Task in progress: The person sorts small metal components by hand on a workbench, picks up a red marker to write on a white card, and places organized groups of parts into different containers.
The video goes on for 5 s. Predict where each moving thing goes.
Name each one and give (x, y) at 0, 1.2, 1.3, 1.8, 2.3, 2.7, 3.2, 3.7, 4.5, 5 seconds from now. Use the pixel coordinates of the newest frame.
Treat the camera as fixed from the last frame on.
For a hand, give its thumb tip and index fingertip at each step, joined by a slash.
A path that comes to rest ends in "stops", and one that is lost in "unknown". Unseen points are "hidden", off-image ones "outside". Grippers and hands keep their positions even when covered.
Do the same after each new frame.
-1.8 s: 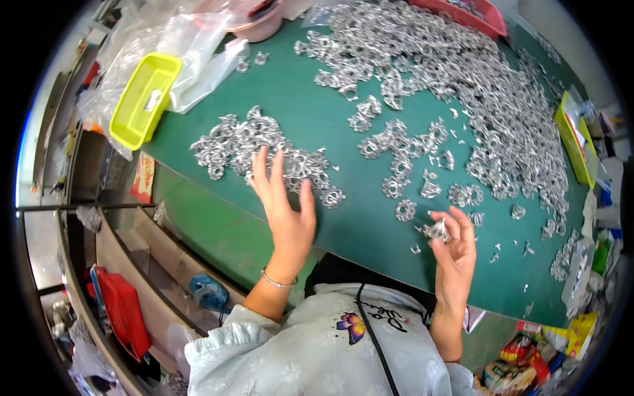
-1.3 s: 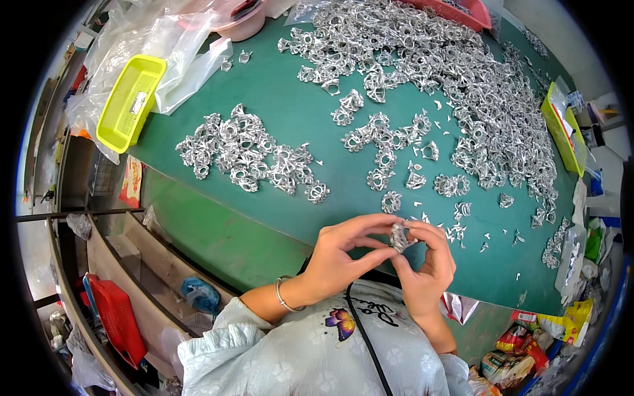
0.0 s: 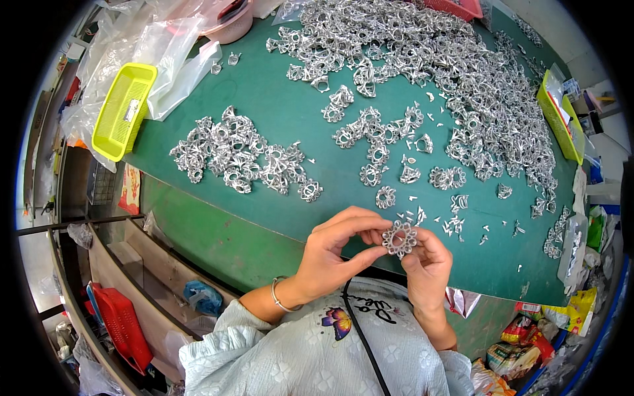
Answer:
silver filigree ring: (399, 239) (393, 233) (409, 240) (451, 273) hidden hidden hidden hidden hidden hidden
silver filigree ring: (310, 190) (357, 234) (374, 235) (436, 275) hidden hidden hidden hidden hidden hidden
bunch of silver rings: hidden hidden hidden hidden hidden hidden hidden (315, 174) (416, 254) (463, 294)
left hand: (381, 255)/(388, 223) (358, 245)/(355, 206) (371, 246)/(376, 210) (436, 287)/(456, 265) (437, 312)/(460, 299) (384, 257)/(399, 248) (288, 198)/(255, 169) (310, 187)/(306, 178) (378, 215)/(388, 203) (391, 237)/(405, 228)
right hand: (394, 259)/(401, 230) (408, 222)/(391, 210) (423, 231)/(405, 219) (471, 266)/(451, 244) (461, 287)/(460, 284) (451, 284)/(451, 286) (445, 284)/(449, 285) (431, 312)/(428, 302) (436, 244)/(409, 229) (455, 295)/(464, 293)

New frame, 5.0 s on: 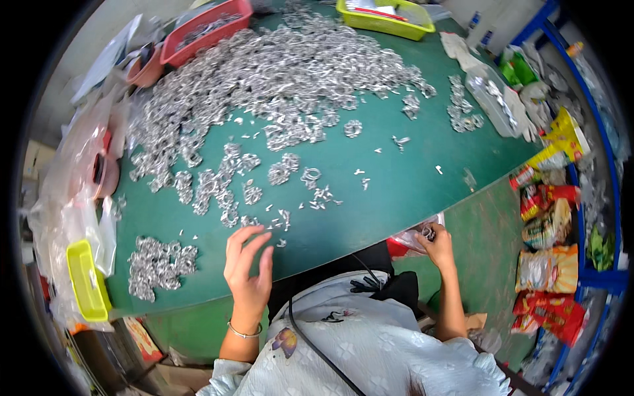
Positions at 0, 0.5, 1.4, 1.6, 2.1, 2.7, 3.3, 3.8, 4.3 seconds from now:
bunch of silver rings: hidden (197, 255) (333, 262) (370, 255) (421, 228) hidden hidden hidden hidden
bunch of silver rings: hidden hidden hidden hidden hidden hidden (260, 248) (423, 259) hidden
left hand: (270, 249)/(267, 237) (210, 267)/(183, 257) (320, 277)/(323, 259) (336, 278)/(342, 252) (220, 250)/(214, 235) (201, 249)/(174, 234) (274, 259)/(264, 238) (224, 259)/(213, 239) (186, 274)/(167, 267)
right hand: (419, 240)/(428, 231) (409, 249)/(402, 234) (319, 231)/(288, 230) (368, 226)/(345, 230) (426, 210)/(419, 209) (397, 264)/(395, 245) (311, 232)/(281, 219) (417, 253)/(416, 254) (411, 230)/(410, 218)

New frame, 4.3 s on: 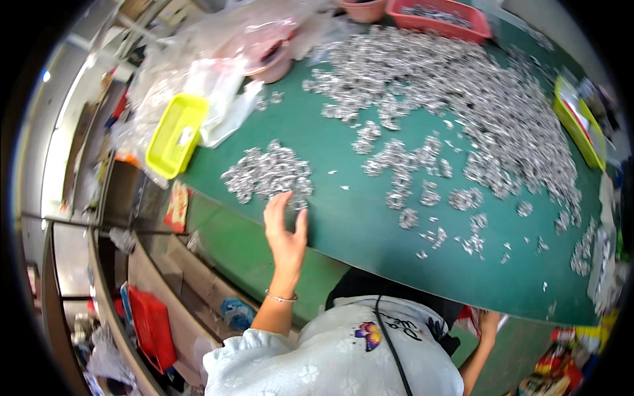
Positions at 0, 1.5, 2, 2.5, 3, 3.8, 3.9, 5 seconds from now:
bunch of silver rings: hidden hidden hidden (304, 171) (344, 181) (497, 317) (497, 317) hidden
left hand: (301, 213)/(289, 195) (359, 220)/(366, 207) (302, 197)/(286, 177) (313, 186)/(302, 171) (352, 197)/(349, 176) (369, 226)/(376, 213) (365, 223)/(372, 211) (297, 198)/(286, 177)
right hand: (482, 306)/(488, 296) (498, 329)/(491, 323) (479, 302)/(487, 293) (477, 318)/(484, 302) (467, 330)/(468, 318) (485, 319)/(491, 310) (487, 316)/(493, 308) (462, 323)/(464, 310)

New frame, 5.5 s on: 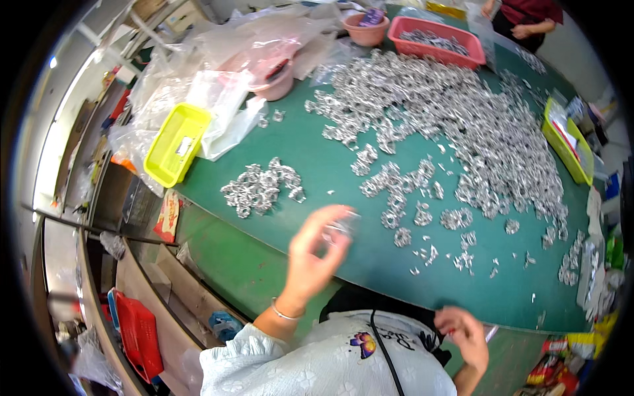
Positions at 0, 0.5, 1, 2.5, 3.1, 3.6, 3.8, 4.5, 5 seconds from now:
bunch of silver rings: (340, 227) (479, 329) hidden hidden hidden hidden hidden hidden hidden
bunch of silver rings: hidden hidden hidden hidden hidden (276, 176) (283, 176) (345, 185) (470, 323)
left hand: (341, 242)/(345, 218) (422, 293)/(447, 280) (316, 217)/(317, 207) (446, 321)/(466, 310) (385, 248)/(395, 234) (276, 184)/(268, 173) (280, 176)/(275, 173) (341, 188)/(344, 178) (444, 318)/(462, 304)
right hand: (455, 334)/(448, 309) (493, 332)/(479, 313) (476, 316)/(484, 308) (473, 305)/(462, 296) (464, 315)/(471, 305) (472, 315)/(480, 303) (473, 314)/(481, 305) (455, 348)/(455, 342) (476, 330)/(471, 310)

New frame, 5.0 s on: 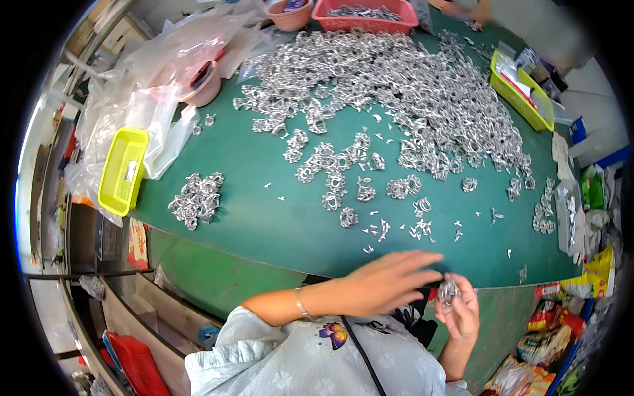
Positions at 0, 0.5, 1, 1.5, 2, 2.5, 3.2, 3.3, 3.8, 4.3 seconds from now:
bunch of silver rings: hidden hidden (216, 183) (220, 170) (273, 181) (437, 294) hidden hidden hidden hidden
red and white sack: (455, 297) (455, 297) (455, 297) (455, 297) (455, 297) (455, 297) (440, 292) (439, 289) (447, 292) (451, 296)
left hand: (415, 293)/(432, 276) (317, 229)/(323, 221) (225, 189)/(205, 178) (225, 174)/(214, 165) (283, 186)/(274, 167) (426, 307)/(449, 286) (400, 307)/(425, 287) (395, 304)/(416, 283) (391, 296)/(408, 279) (378, 268)/(391, 254)
right hand: (455, 300)/(446, 280) (461, 274)/(469, 266) (458, 277)/(463, 267) (459, 270)/(462, 263) (495, 294)/(496, 289) (442, 294)/(433, 273) (449, 273)/(452, 265) (445, 273)/(448, 269) (444, 308)/(442, 300) (448, 299)/(452, 290)

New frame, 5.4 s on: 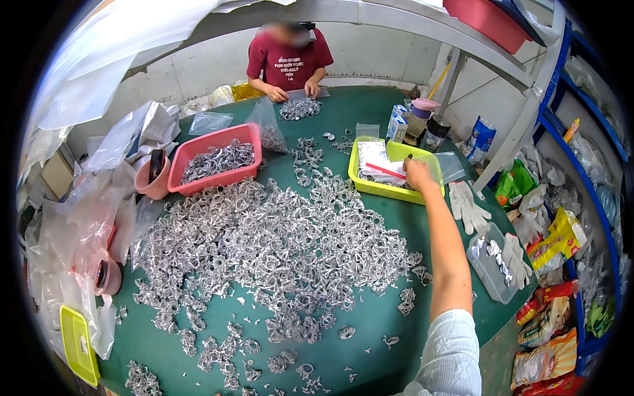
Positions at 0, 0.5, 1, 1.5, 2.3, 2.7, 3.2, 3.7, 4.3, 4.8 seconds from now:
red marker pen: (387, 172) (391, 178) (396, 164) (396, 154) (389, 241) (407, 314) (434, 337) (423, 337) stops
left hand: outside outside outside outside outside (232, 393)/(227, 387) (248, 376)/(245, 369) (246, 373)/(244, 365) (255, 382)/(252, 374) (277, 375)/(276, 364)
right hand: (406, 172)/(403, 171) (400, 171)/(395, 162) (400, 160)/(398, 155) (391, 165)/(387, 158) (400, 238)/(412, 243) (420, 323)/(425, 317) (437, 359)/(446, 347) unknown

